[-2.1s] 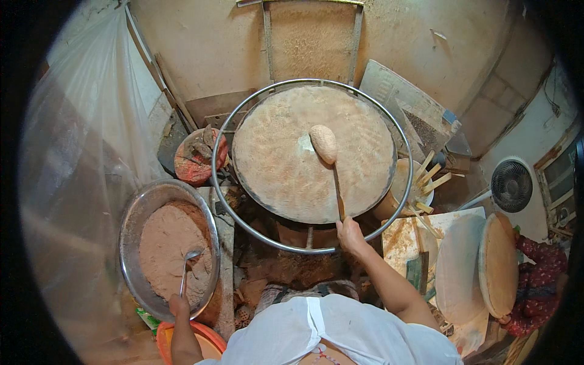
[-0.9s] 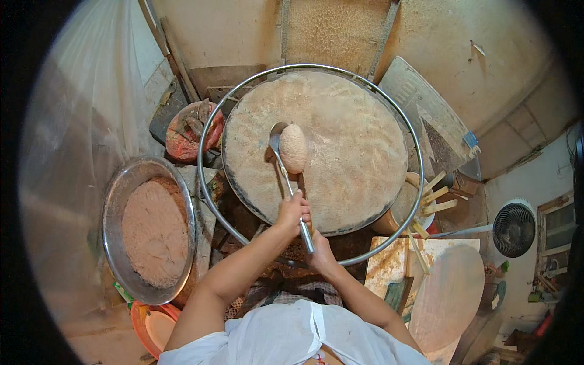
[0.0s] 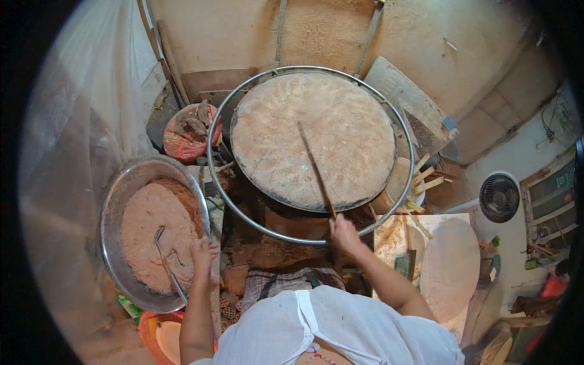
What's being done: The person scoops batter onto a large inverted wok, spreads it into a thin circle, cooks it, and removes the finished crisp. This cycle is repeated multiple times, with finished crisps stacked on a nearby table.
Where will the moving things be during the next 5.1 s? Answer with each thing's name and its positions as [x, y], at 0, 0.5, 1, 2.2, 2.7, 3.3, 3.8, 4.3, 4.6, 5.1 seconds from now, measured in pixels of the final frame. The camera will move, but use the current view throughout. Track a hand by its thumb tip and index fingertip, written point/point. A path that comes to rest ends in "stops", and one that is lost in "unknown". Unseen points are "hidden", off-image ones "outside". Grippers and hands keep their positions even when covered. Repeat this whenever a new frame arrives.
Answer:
large wok with ring rail: [313, 143] [312, 143] [313, 148] [305, 159] [310, 152] [315, 147] stops
bamboo spreading paddle: [318, 173] [360, 178] [372, 155] [412, 237] [413, 233] [403, 207] [403, 207] hidden hidden hidden
long bamboo smoothing stick: [418, 224] [418, 224] [418, 224] [418, 224] [418, 224] [419, 207] [411, 168] [377, 183] [347, 200] [353, 232]
left hand: [205, 240]/[211, 242] [283, 225]/[286, 228] [232, 191]/[236, 198] [232, 205]/[239, 212] [297, 256]/[296, 267] [388, 203]/[389, 190] [411, 167]/[404, 152] [381, 182]/[377, 169] [348, 202]/[345, 188] [352, 241]/[357, 223]
right hand: [331, 219]/[338, 223] [369, 222]/[374, 236] [385, 191]/[390, 191] [411, 266]/[416, 269] [415, 225]/[416, 233] [406, 276]/[406, 275] [429, 227]/[427, 234] [396, 259]/[397, 265] [372, 276]/[372, 286] [360, 310]/[364, 315]

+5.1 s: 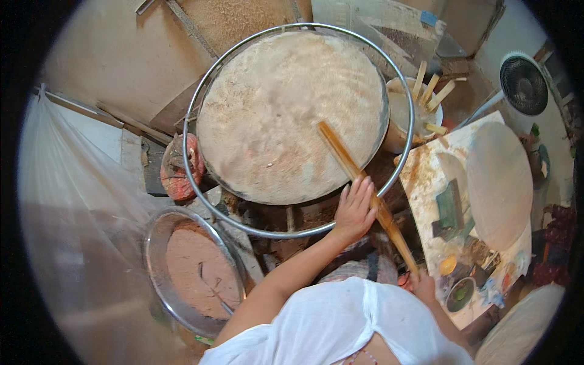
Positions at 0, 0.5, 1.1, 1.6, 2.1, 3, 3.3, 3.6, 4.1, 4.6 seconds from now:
long bamboo smoothing stick: [370, 196] [358, 201] [360, 158] [358, 167] [371, 190] [401, 108] [361, 162] [378, 116] [301, 207] [290, 230]
left hand: [371, 207]/[369, 186] [341, 209]/[339, 188] [347, 158]/[339, 142] [349, 168]/[341, 151] [361, 197]/[356, 176] [384, 118]/[378, 105] [356, 178]/[351, 160] [378, 129]/[368, 113] [303, 212]/[292, 194] [276, 217]/[272, 204]
right hand: [411, 273]/[417, 275] [403, 268]/[412, 269] [404, 234]/[406, 246] [399, 246]/[401, 257] [401, 268]/[407, 273] [432, 198]/[435, 212] [415, 242]/[421, 247] [421, 207]/[425, 218] [382, 249]/[392, 248] [353, 269]/[360, 271]

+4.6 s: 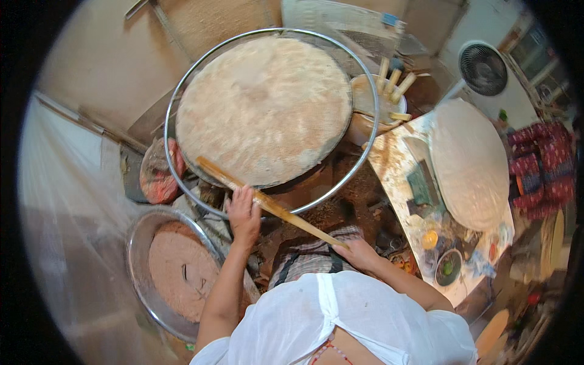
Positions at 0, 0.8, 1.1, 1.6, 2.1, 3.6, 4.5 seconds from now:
long bamboo smoothing stick: [271, 205] [404, 123] [419, 109] stops
green flat scraper: [422, 184] [422, 184] [423, 181] [433, 167] [400, 111] [353, 114] [318, 134]
left hand: [256, 204]/[251, 192] [373, 171]/[377, 141] [312, 256]/[306, 256] [242, 222]/[256, 225] [196, 204]/[212, 212] [204, 221]/[219, 220] [327, 222]/[330, 231]
right hand: [336, 248]/[343, 251] [420, 139]/[408, 140] [422, 184]/[428, 182] [427, 182]/[432, 183] [407, 131]/[412, 128] [357, 123]/[368, 92] [310, 141]/[328, 112]

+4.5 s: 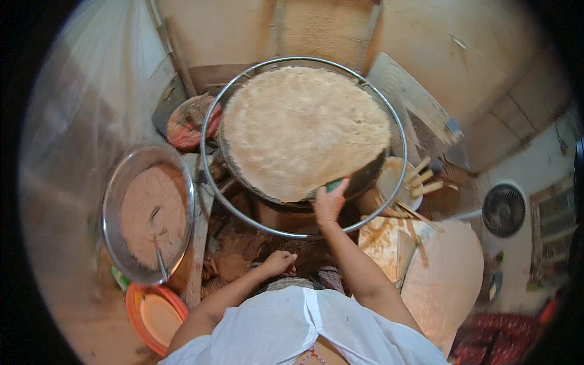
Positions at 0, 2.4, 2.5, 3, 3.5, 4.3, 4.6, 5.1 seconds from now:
large wok with ring rail: [305, 137] [305, 137] [305, 137] [305, 137] [305, 137] [305, 137] [305, 137] [274, 165]
green flat scraper: [332, 186] [274, 128] [276, 125] [309, 117] [339, 101] [386, 269] stops
large thin round crisp: [304, 132] [318, 87] [317, 87] [339, 72] [372, 75] [318, 147] [306, 139] [289, 113]
left hand: [294, 257]/[292, 265] [281, 64]/[278, 63] [283, 61]/[280, 61] [319, 43]/[316, 42] [332, 46]/[329, 44] [287, 205]/[289, 204] [257, 187]/[262, 176] [245, 211]/[249, 219]
right hand: [323, 187]/[351, 173] [298, 136]/[289, 127] [295, 130]/[288, 121] [327, 128]/[323, 119] [348, 112]/[349, 106] [373, 274]/[391, 270] [310, 208]/[311, 198] [300, 71]/[309, 70]

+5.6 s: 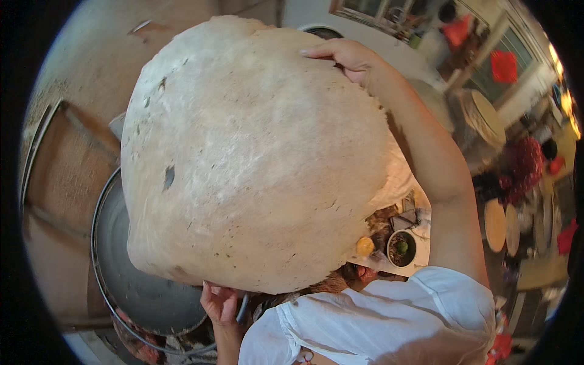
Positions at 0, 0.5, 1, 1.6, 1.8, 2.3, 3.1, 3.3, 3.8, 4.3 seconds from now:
large thin round crisp: [255, 155] [390, 130] [362, 154] [363, 145] stops
left hand: [201, 284]/[207, 267] [327, 143]/[328, 142] [309, 176]/[310, 174] [297, 230]/[297, 233] [295, 243]/[296, 246] [270, 286]/[272, 286] [273, 292]/[275, 292] [279, 289]/[282, 290] [307, 254]/[317, 257] [245, 198]/[277, 205]
right hand: [301, 52]/[300, 55] [443, 148]/[438, 149] [411, 179]/[409, 181] [397, 250]/[399, 253] [385, 259]/[389, 259] [390, 249]/[394, 253] [393, 242]/[393, 241] [398, 245]/[400, 245] [337, 243]/[334, 240] [264, 176]/[268, 176]

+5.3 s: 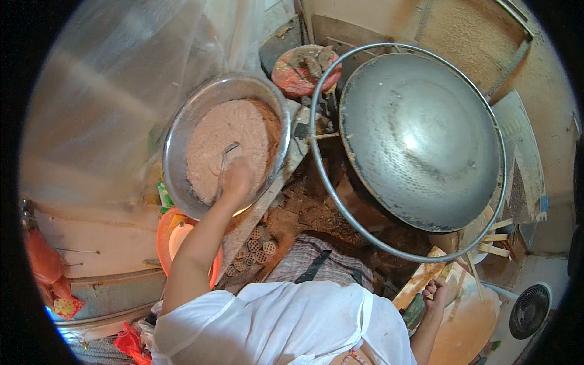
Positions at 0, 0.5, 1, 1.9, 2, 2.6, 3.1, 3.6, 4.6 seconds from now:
large wok with ring rail: [420, 141] [420, 141] [420, 141] [420, 141] [420, 141] [420, 141] [420, 141] [407, 139] [408, 139]
metal ladle: [224, 164] [220, 192] [222, 197] [219, 172] [235, 164] [339, 172] [221, 177] [220, 181] [220, 181]
bamboo spreading paddle: [444, 271] [441, 257] [436, 259] [465, 256] [458, 253] [434, 212] [404, 187] [439, 202] [433, 198]
left hand: [249, 170]/[245, 166] [221, 205]/[220, 207] [222, 209]/[218, 212] [227, 174]/[225, 198] [241, 164]/[240, 187] [327, 187]/[314, 204] [254, 159]/[254, 172] [305, 161]/[310, 175] [303, 147]/[301, 151]
right hand: [438, 278]/[435, 281] [438, 262]/[428, 266] [438, 261]/[426, 264] [434, 262]/[431, 265] [421, 262]/[422, 264] [406, 256]/[383, 262] [378, 238]/[368, 246] [413, 254]/[411, 256] [406, 256]/[405, 260]

